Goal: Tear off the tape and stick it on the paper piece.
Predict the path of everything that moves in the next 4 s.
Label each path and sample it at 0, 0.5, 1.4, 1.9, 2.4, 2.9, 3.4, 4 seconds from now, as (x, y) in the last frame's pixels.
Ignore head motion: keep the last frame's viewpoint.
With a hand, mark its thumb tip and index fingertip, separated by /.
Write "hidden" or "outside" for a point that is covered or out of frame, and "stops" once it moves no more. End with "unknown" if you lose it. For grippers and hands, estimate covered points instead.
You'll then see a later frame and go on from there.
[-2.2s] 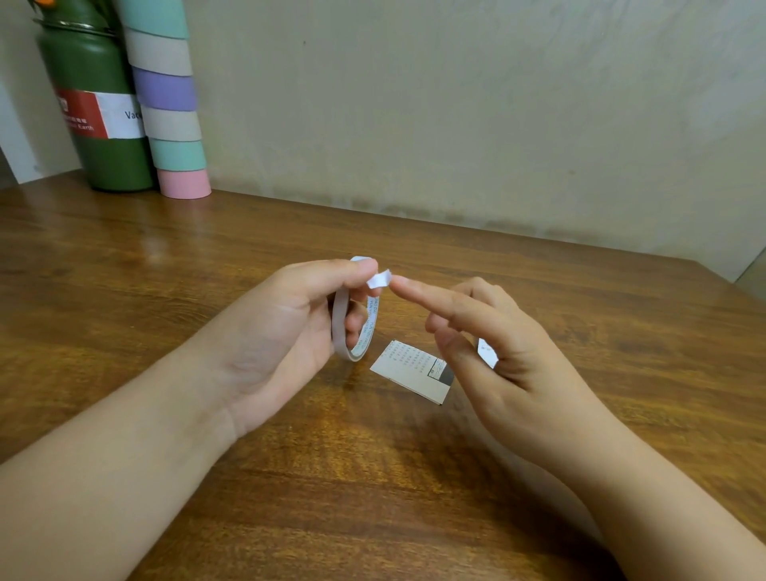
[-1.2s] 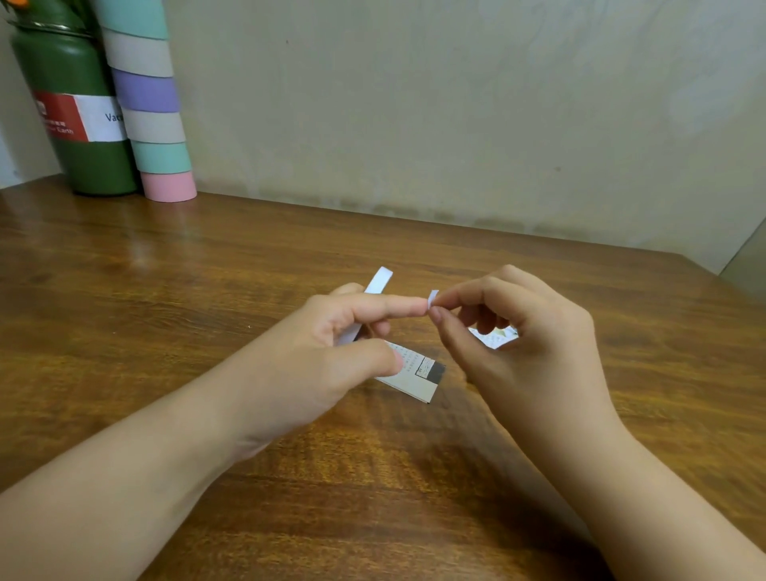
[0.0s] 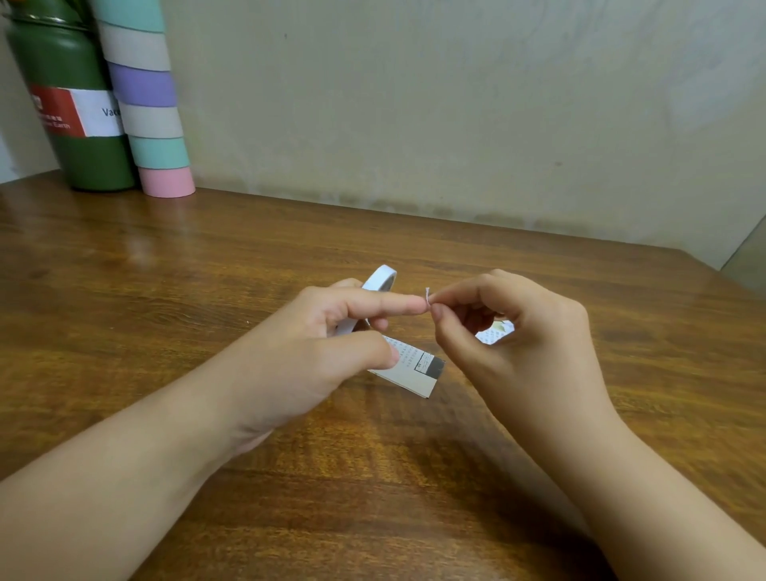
white double-sided tape roll: (366, 300) (370, 299) (370, 300) (369, 297) (370, 298) (381, 307) (389, 300) (380, 300)
left hand: (403, 350)/(460, 301) (412, 365)/(461, 301) (396, 354)/(448, 308) (395, 354)/(448, 307) (396, 358)/(447, 314) (406, 385)/(463, 320) (398, 384)/(458, 303) (398, 370)/(463, 297)

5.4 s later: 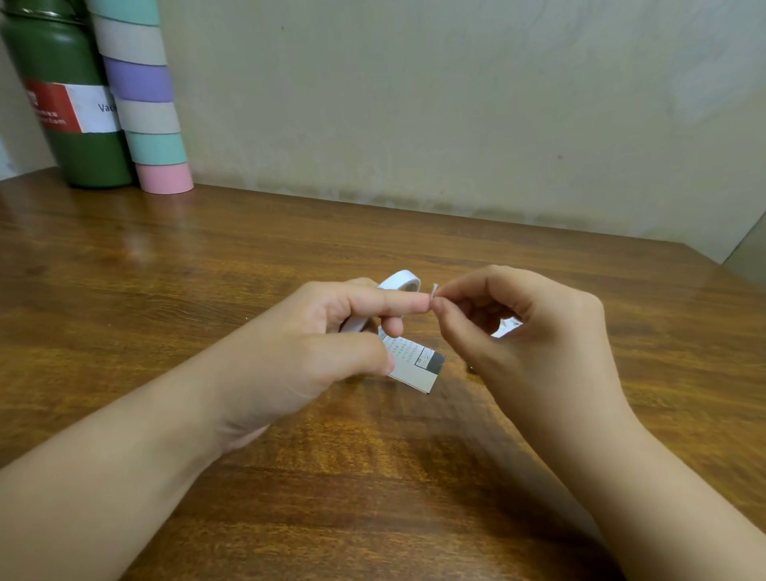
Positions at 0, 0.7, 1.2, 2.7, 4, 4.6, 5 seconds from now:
right hand: (438, 306)/(436, 305) (435, 302)/(434, 316) (427, 309)/(427, 319) (430, 311)/(432, 319) (433, 306)/(437, 318) (431, 305)/(429, 306) (434, 303)/(434, 309)

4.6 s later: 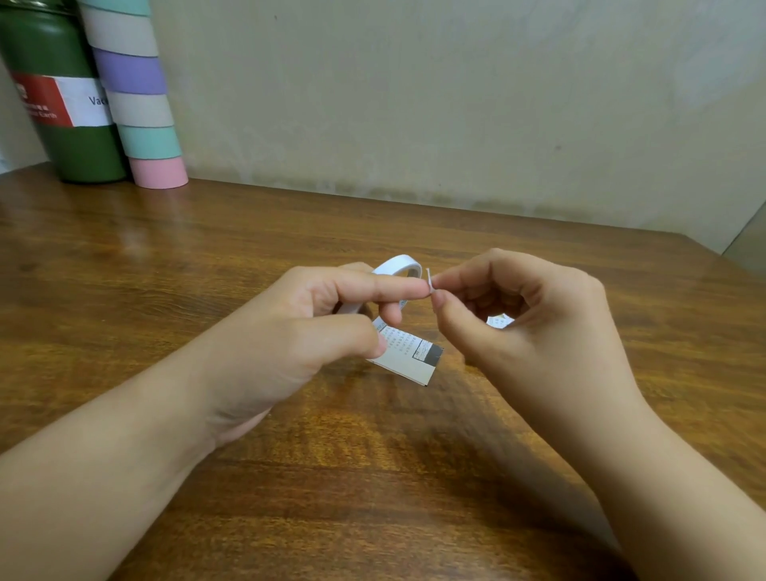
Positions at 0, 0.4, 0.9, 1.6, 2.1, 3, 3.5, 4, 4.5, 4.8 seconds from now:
white double-sided tape roll: (381, 285) (382, 284) (383, 282) (381, 282) (377, 285) (379, 281) (372, 271) (368, 279) (375, 281) (363, 297)
small piece of tape: (430, 280) (431, 279) (430, 281) (430, 279) (431, 282) (415, 304) (403, 309) (403, 308) (419, 296) (410, 286)
left hand: (385, 348)/(459, 296) (387, 349)/(462, 293) (392, 358)/(455, 297) (383, 345)/(456, 295) (390, 346)/(459, 294) (417, 323)/(434, 310) (400, 324)/(407, 326) (403, 322)/(411, 316) (394, 303)/(440, 299) (383, 299)/(426, 296)
right hand: (427, 295)/(426, 297) (430, 294)/(430, 299) (428, 296)/(430, 298) (433, 294)/(434, 302) (433, 304)/(433, 308) (413, 327)/(415, 335) (396, 330)/(405, 340) (402, 331)/(407, 341) (421, 311)/(433, 327) (441, 304)/(440, 318)

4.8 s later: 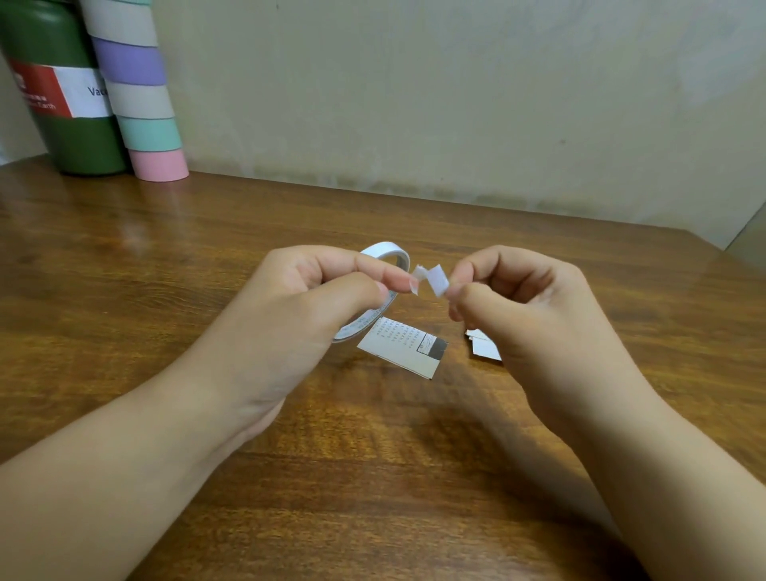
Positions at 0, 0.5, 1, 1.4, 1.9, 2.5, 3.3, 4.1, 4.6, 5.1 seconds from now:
white double-sided tape roll: (370, 289) (350, 258) (350, 262) (345, 259) (340, 259) (346, 266) (354, 279) (346, 274) (309, 323) (273, 369)
small piece of tape: (418, 278) (390, 273) (389, 277) (386, 277) (385, 276) (392, 293) (393, 317) (423, 323) (423, 361) (411, 394)
white tape backing scrap: (438, 280) (511, 284) hidden hidden hidden hidden hidden hidden hidden hidden
printed paper piece with black corner: (402, 347) (402, 347) (402, 347) (402, 347) (399, 355) (412, 414) stops
left hand: (390, 291)/(434, 288) (365, 272)/(404, 281) (364, 277)/(398, 287) (365, 276)/(400, 283) (366, 279)/(398, 279) (375, 298)/(402, 302) (387, 321)/(406, 317) (396, 317)/(407, 293) (323, 311)/(380, 323) (385, 403)/(380, 403)
right hand: (448, 296)/(447, 311) (508, 278)/(506, 304) (540, 289)/(508, 287) (472, 289)/(469, 290) (410, 347)/(408, 336) (391, 339)/(395, 307) (396, 313)/(400, 324) (448, 291)/(421, 337) (448, 341)/(422, 375) (441, 370)/(411, 405)

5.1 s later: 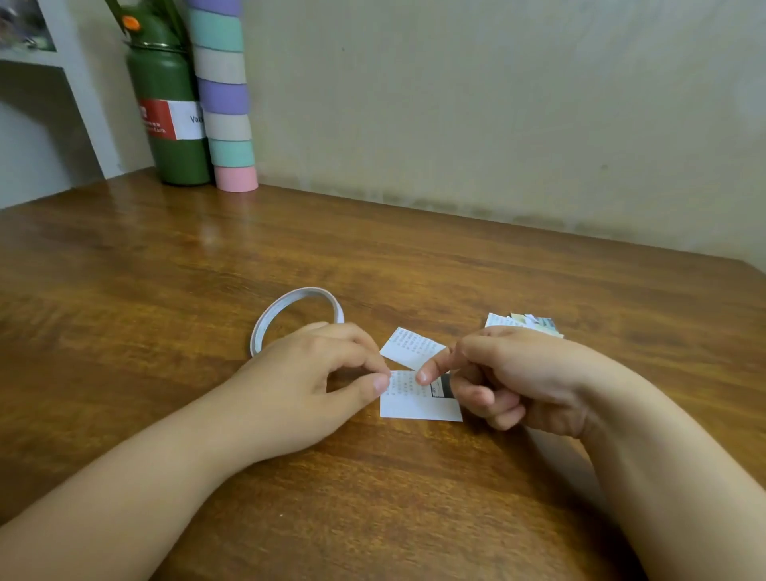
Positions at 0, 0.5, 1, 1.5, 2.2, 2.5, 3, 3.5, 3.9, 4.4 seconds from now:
white paper piece with printed text: (414, 350) (414, 350) (414, 350) (414, 350) (414, 350) (414, 350) (415, 351) (428, 336) (444, 365) (428, 390)
left hand: (396, 378)/(394, 383) (397, 394)/(405, 396) (405, 421)/(424, 392) (410, 422)/(416, 402) (406, 424)/(423, 398) (386, 421)/(408, 402) (381, 422)/(402, 407) (380, 421)/(408, 399) (380, 419)/(405, 404) (372, 411)/(388, 409)
right hand: (450, 362)/(419, 386) (440, 372)/(414, 401) (435, 371)/(413, 399) (444, 361)/(428, 379) (441, 370)/(417, 388) (455, 367)/(418, 386) (419, 342)/(437, 340) (426, 330)/(433, 311) (424, 338)/(439, 366) (406, 366)/(436, 388)

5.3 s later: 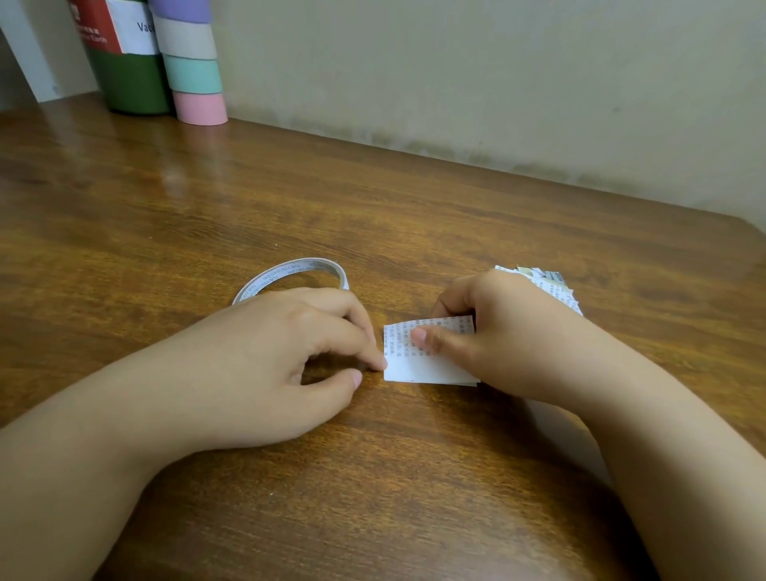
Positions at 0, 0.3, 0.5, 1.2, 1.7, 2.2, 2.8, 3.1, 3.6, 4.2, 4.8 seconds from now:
white paper piece with printed text: (430, 351) (430, 350) (430, 350) (430, 355) (429, 354) (429, 355) (409, 275) (403, 263) stops
left hand: (363, 375)/(404, 356) (370, 381)/(405, 379) (378, 384)/(393, 403) (380, 385)/(400, 383) (378, 382)/(398, 385) (369, 382)/(416, 360) (377, 276)/(352, 303) (367, 261)/(359, 297) (364, 262)/(360, 297) stops
right hand: (407, 324)/(442, 343) (407, 324)/(445, 349) (407, 324)/(445, 347) (432, 336)/(447, 340) (429, 333)/(445, 340) (421, 350)/(441, 341) (401, 277)/(423, 279) (427, 250)/(444, 266) (416, 245)/(450, 265) (421, 247)/(445, 266) (428, 235)/(449, 262)

